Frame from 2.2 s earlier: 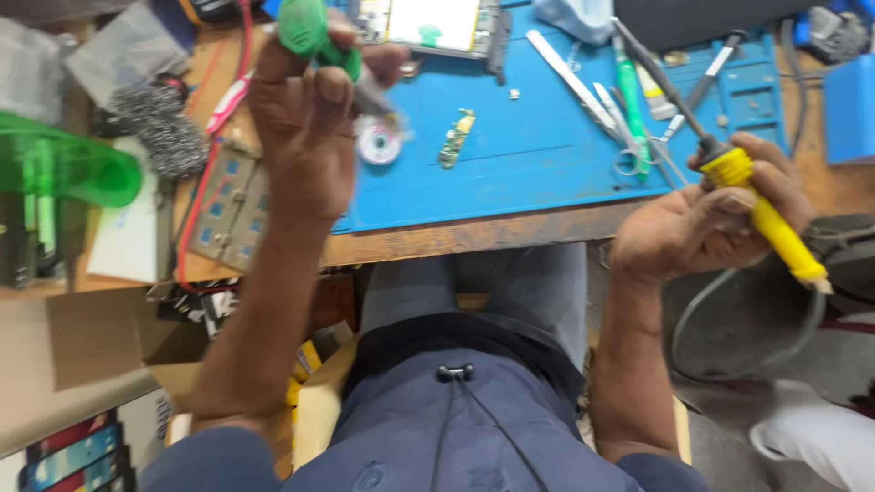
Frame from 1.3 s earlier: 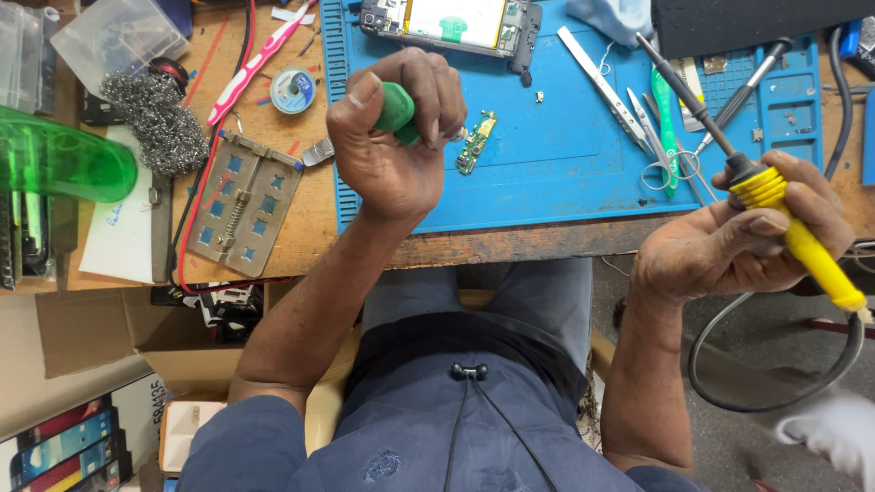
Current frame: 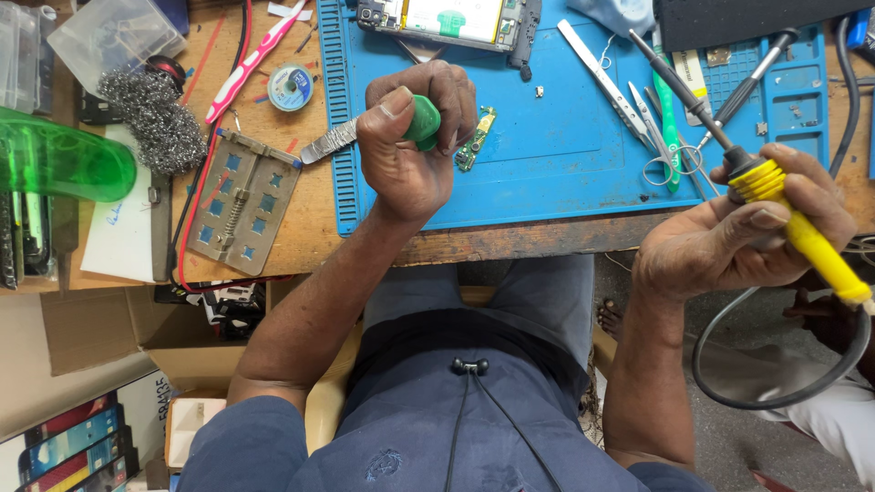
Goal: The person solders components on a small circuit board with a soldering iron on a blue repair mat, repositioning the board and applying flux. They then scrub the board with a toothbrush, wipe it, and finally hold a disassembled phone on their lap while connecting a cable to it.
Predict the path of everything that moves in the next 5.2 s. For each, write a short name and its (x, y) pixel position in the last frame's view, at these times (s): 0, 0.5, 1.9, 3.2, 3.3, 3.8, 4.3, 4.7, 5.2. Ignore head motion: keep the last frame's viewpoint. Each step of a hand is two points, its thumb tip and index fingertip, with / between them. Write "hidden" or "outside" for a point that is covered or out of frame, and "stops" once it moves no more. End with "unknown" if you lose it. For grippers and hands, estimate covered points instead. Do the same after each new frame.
yellow soldering iron: (759, 180) (761, 179) (765, 174) (796, 172) (796, 172) (800, 171) (796, 169) (797, 166) (811, 147)
flux syringe with green plunger: (427, 131) (425, 128) (323, 81) (432, 122) (432, 122) (437, 122) (428, 127) (423, 127) (328, 42)
left hand: (398, 99)/(436, 139) (397, 95)/(435, 137) (241, 63)/(348, 83) (395, 78)/(447, 116) (397, 80)/(448, 115) (406, 81)/(450, 115) (395, 86)/(444, 121) (390, 83)/(441, 127) (341, 69)/(315, 12)
right hand: (778, 212)/(798, 189) (777, 211)/(804, 194) (776, 211)/(798, 198) (812, 202)/(835, 182) (812, 200)/(835, 180) (815, 200)/(838, 179) (810, 197)/(833, 180) (814, 197)/(840, 176) (833, 170)/(828, 151)

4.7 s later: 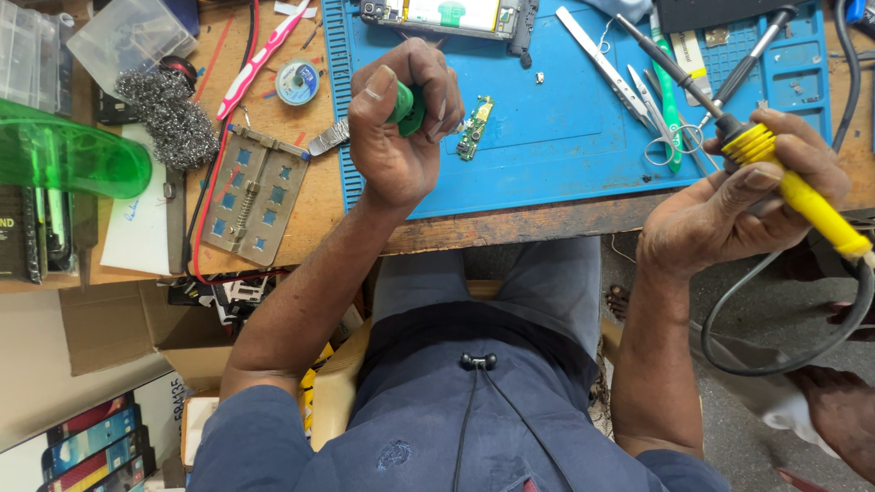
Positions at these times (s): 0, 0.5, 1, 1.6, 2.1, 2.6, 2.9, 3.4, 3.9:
yellow soldering iron: (751, 145) (769, 130) (686, 142) (615, 114) (610, 109) (845, 64) (840, 107) (855, 136) (672, 145)
flux syringe with green plunger: (407, 113) (326, 43) (294, 98) stops
small green circuit board: (474, 127) (474, 127) (480, 129) (480, 116) (477, 114) (489, 99) (495, 103) (504, 127) (490, 104)
left hand: (377, 76)/(427, 116) (338, 68)/(313, 17) (475, 157)/(498, 65) (493, 160)/(508, 60) (489, 166)/(499, 92) (487, 149)/(483, 80) (489, 149)/(476, 106) (491, 142)/(469, 123) (498, 130)/(469, 119)
right hand: (765, 172)/(789, 153) (788, 150)/(785, 133) (719, 147)/(728, 126) (634, 103)/(651, 92) (631, 92)/(647, 86) outside/(869, 47) outside/(848, 102) outside (703, 148)/(714, 128)

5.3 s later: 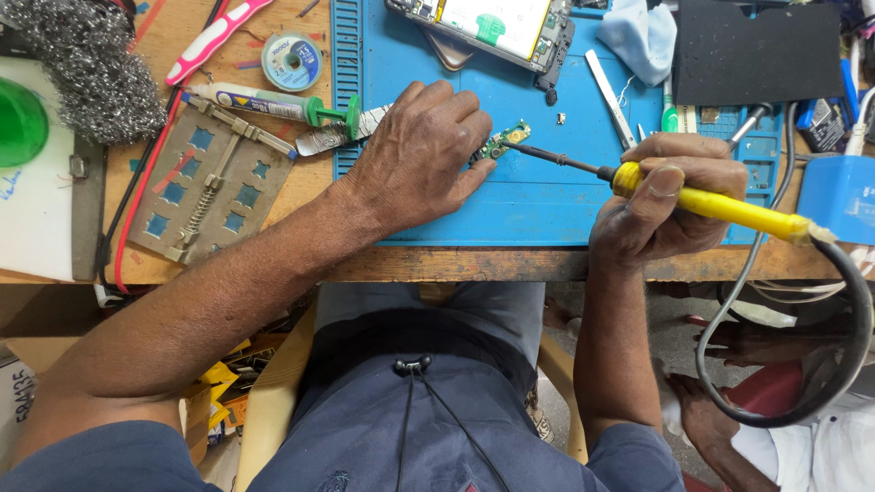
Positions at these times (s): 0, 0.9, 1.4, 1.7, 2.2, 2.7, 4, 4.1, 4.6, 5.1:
yellow soldering iron: (630, 179) (623, 178) (621, 176) (621, 175) (618, 176) (648, 182) (638, 160) (627, 159) (615, 160) (612, 159)
left hand: (486, 165)/(469, 144) (486, 169)/(467, 147) (484, 164)/(464, 144) (483, 166)/(465, 144) (484, 167)/(464, 144) (478, 177)/(467, 146) (491, 181)/(495, 100) stops
right hand: (670, 172)/(668, 170) (665, 169)/(661, 166) (663, 167)/(660, 165) (662, 167)/(658, 165) (658, 165)/(654, 165) (688, 165)/(681, 168) (676, 160)/(680, 149) (671, 154)/(675, 144) (653, 156)/(658, 146) (650, 155)/(653, 145)

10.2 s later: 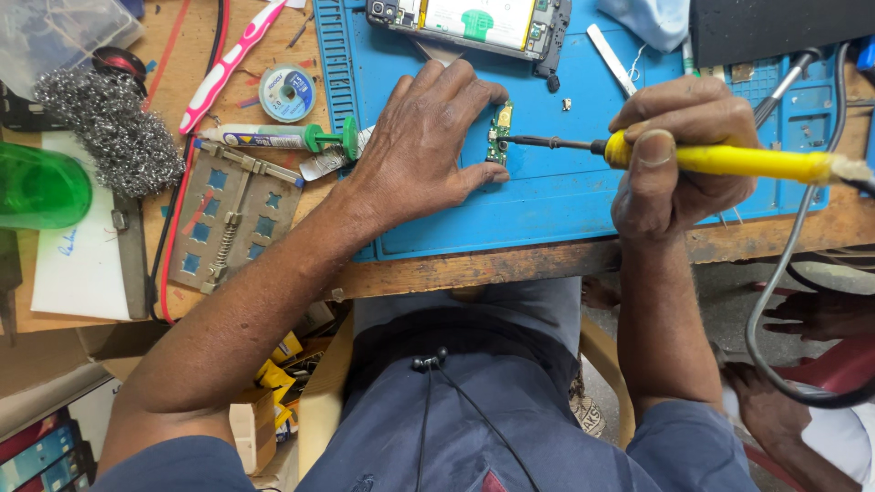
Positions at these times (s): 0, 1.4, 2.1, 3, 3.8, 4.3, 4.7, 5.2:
yellow soldering iron: (621, 150) (652, 158) (653, 151) (653, 147) (624, 152) stops
left hand: (503, 182)/(496, 98) (494, 161)/(480, 132) (503, 157)/(487, 130) (502, 156)/(485, 132) (490, 159)/(473, 134) stops
right hand: (657, 139)/(653, 130) (693, 158)/(701, 138) (698, 146)/(702, 131) (695, 148)/(702, 126) (662, 149)/(670, 132) (670, 145)/(676, 128) (676, 151)/(684, 133) (668, 151)/(678, 133)

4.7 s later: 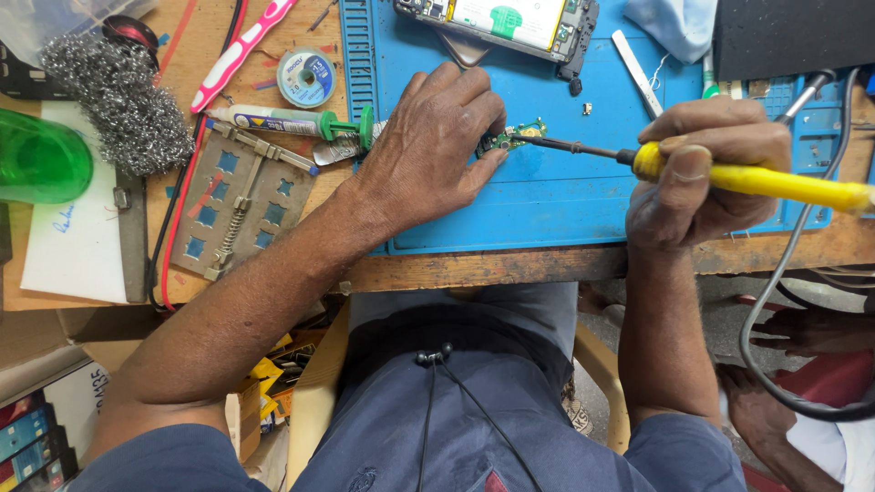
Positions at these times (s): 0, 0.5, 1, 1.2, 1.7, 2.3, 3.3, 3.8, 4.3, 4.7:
yellow soldering iron: (649, 161) (649, 162) (695, 158) (719, 153) (785, 203) (715, 181) (649, 178) (671, 162) (664, 161) (649, 165)
small green circuit board: (511, 137) (511, 135) (511, 135) (506, 134) (507, 140) (516, 149) (522, 163) (528, 155) stops
left hand: (501, 159)/(489, 133) (502, 159)/(488, 135) (502, 158)/(487, 137) (501, 158)/(491, 118) (499, 182)/(540, 74) (499, 153)/(518, 106) (500, 149)/(496, 125) (506, 153)/(501, 127) (502, 155)/(500, 132) (501, 159)/(500, 133)
right hand: (698, 164)/(704, 146) (690, 163)/(697, 146) (747, 149)/(742, 147) (794, 148)/(798, 136) (822, 235)/(819, 191) (777, 203)/(758, 162) (687, 192)/(669, 168) (719, 175)/(691, 142) (707, 176)/(691, 144) (681, 178)/(660, 152)

